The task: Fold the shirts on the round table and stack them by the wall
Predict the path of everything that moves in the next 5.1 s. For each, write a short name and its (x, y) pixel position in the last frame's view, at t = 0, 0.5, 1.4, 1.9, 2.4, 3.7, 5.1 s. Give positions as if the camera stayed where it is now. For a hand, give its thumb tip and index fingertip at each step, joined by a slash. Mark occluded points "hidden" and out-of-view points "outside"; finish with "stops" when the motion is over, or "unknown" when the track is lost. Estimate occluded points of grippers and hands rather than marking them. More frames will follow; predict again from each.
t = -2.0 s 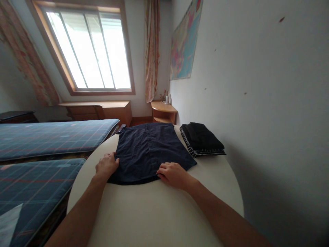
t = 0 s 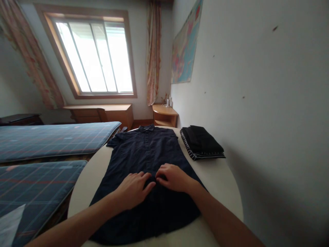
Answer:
navy short-sleeved shirt: (145, 163) (147, 171) (145, 179) stops
left hand: (154, 185)/(154, 178) (142, 171)/(142, 159) (156, 154)/(154, 147) (155, 155)/(154, 147) (155, 155)/(153, 147) (154, 154)/(153, 148) (156, 156)/(158, 148)
right hand: (158, 182)/(157, 180) (169, 180)/(167, 167) (176, 155)/(174, 151) (170, 147)/(167, 145) (166, 145)/(170, 144) (157, 150)/(163, 139) (164, 148)/(166, 144)

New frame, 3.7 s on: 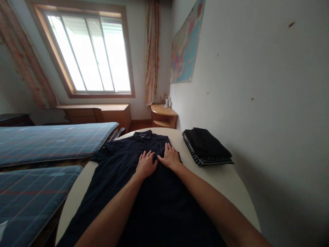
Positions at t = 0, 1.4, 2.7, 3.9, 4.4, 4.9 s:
navy short-sleeved shirt: (145, 187) (147, 188) (145, 186) (139, 189) stops
left hand: (157, 160)/(154, 152) (159, 163)/(160, 153) (148, 149)/(150, 146) (147, 150)/(151, 148) (146, 156)/(149, 153) (147, 158)/(149, 153)
right hand: (159, 155)/(165, 143) (167, 153)/(168, 148) (156, 150)/(155, 145) (156, 190)/(153, 181) (149, 215)/(141, 215) (148, 237)/(142, 235)

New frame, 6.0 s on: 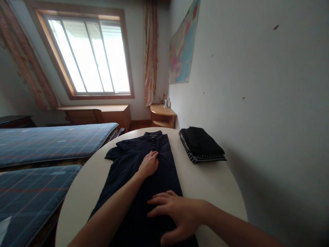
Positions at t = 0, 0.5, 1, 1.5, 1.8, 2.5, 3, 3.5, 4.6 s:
navy short-sleeved shirt: (148, 187) (148, 184) (152, 186) (159, 184) (157, 184) (156, 183) stops
left hand: (157, 160)/(158, 153) (156, 159)/(156, 152) (157, 159)/(157, 152) (143, 153)/(142, 147) (126, 154)/(125, 151) (128, 152)/(129, 148) (128, 155)/(125, 149) (124, 142)/(126, 140) (132, 157)/(130, 156)
right hand: (164, 242)/(146, 211) (158, 155)/(161, 149) (158, 157)/(161, 152) (167, 158)/(170, 152) (167, 158)/(171, 152) unknown

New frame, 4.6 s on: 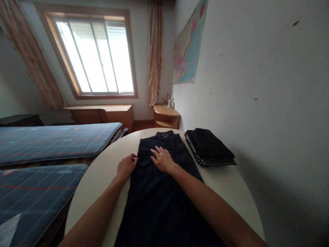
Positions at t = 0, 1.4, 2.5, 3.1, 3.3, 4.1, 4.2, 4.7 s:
navy short-sleeved shirt: (162, 184) (159, 182) (159, 182) (166, 181) (171, 182) stops
left hand: (137, 158)/(136, 157) (137, 158)/(137, 157) (138, 159)/(137, 159) (156, 151)/(155, 151) (166, 154)/(166, 153) (169, 165)/(166, 155) (168, 163)/(166, 154) (154, 194)/(167, 197)
right hand: (152, 156)/(152, 149) (155, 147)/(154, 145) (139, 151)/(141, 144) (156, 142)/(153, 135) (163, 145)/(160, 137) (170, 164)/(170, 156) (169, 163)/(170, 155) (171, 162)/(166, 157)

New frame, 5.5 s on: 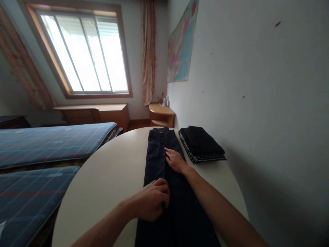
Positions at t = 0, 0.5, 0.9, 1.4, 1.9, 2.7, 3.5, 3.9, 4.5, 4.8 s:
navy short-sleeved shirt: (168, 177) (168, 178) (168, 177) (168, 177) (167, 178) (167, 176) (167, 178) (167, 179) (169, 185) (170, 187)
left hand: (158, 207)/(166, 212) (167, 215)/(172, 220) (173, 219)/(183, 215) (174, 211)/(178, 184) (169, 201)/(172, 175) (166, 190)/(171, 174) (165, 191)/(171, 176) (167, 203)/(175, 183) outside/(186, 210) outside/(189, 236)
right hand: (166, 156)/(163, 152) (163, 156)/(163, 148) (164, 158)/(162, 152) (164, 160)/(164, 150) (165, 161)/(167, 153) (178, 226)/(173, 199) (200, 242)/(192, 237) outside/(192, 242) (178, 191)/(173, 183) (168, 171)/(163, 163)

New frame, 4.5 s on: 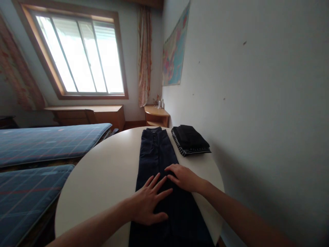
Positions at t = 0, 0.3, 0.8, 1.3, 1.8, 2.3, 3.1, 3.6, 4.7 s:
navy short-sleeved shirt: (161, 172) (161, 174) (160, 172) (160, 169) (158, 166) (160, 168) (157, 165) (156, 157) (154, 157)
left hand: (167, 222)/(174, 190) (163, 229)/(176, 208) (166, 215)/(170, 213) (152, 168)/(153, 159) (154, 171)/(155, 157) (153, 170)/(155, 158) (145, 160)/(147, 156) (145, 164)/(148, 157) (138, 210)/(153, 198)
right hand: (168, 176)/(165, 171) (160, 162)/(156, 156) (157, 154)/(156, 150) (144, 148)/(143, 145) (138, 141)/(141, 137) (143, 145)/(145, 142) (147, 152)/(151, 146) (147, 152)/(149, 146) (175, 209)/(165, 186)

